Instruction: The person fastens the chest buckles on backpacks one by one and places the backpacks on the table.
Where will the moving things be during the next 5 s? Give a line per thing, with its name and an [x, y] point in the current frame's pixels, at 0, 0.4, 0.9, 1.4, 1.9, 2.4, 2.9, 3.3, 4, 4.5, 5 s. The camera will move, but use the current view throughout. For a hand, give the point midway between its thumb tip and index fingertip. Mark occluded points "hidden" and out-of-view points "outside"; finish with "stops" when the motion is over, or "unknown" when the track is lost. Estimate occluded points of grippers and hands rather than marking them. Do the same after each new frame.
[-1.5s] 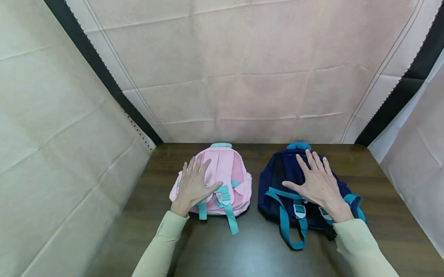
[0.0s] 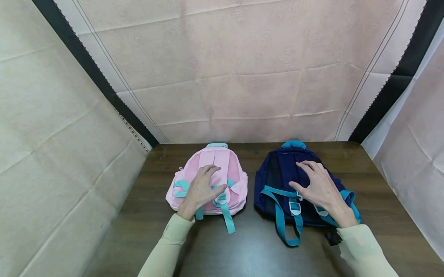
left hand: [221, 177] [227, 177] [234, 179] [243, 181] [249, 184] [258, 187] [263, 189] [267, 190] [275, 193] [279, 193] [285, 192]
right hand: [293, 173] [296, 176] [302, 182] [308, 188] [312, 191] [314, 194] [314, 196] [313, 197] [310, 197] [308, 196] [306, 195]

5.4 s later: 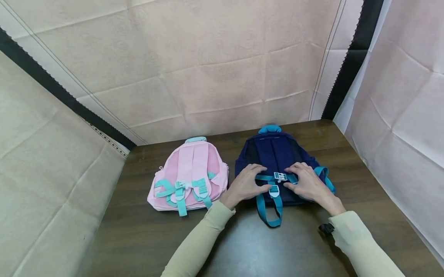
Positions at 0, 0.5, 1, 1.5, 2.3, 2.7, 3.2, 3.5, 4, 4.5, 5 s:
left hand: [267, 177] [271, 176] [273, 176] [276, 176] [277, 176] [276, 176] stops

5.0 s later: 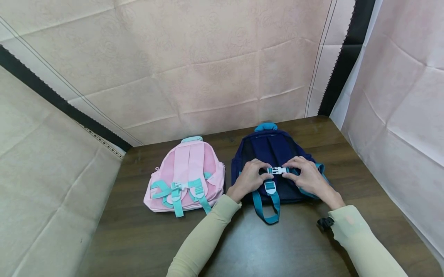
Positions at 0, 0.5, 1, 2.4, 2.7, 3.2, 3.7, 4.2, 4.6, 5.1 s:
left hand: [271, 172] [271, 172] [272, 172] [272, 173] [272, 173] [266, 173] [255, 171] [244, 172] [235, 173] [225, 173]
right hand: [282, 171] [280, 171] [280, 172] [279, 174] [279, 173] [275, 167] [268, 164] [259, 167] [253, 168] [243, 171]

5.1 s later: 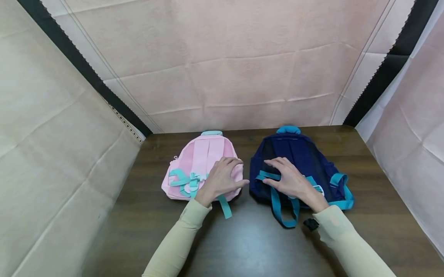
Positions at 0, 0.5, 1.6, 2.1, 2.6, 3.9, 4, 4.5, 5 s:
left hand: [244, 171] [234, 172] [210, 176] [201, 177] [197, 177] [193, 176] [193, 175] [194, 175] [197, 175]
right hand: [263, 171] [253, 172] [228, 176] [217, 178] [207, 177] [204, 177] [204, 177] [206, 175] [206, 173]

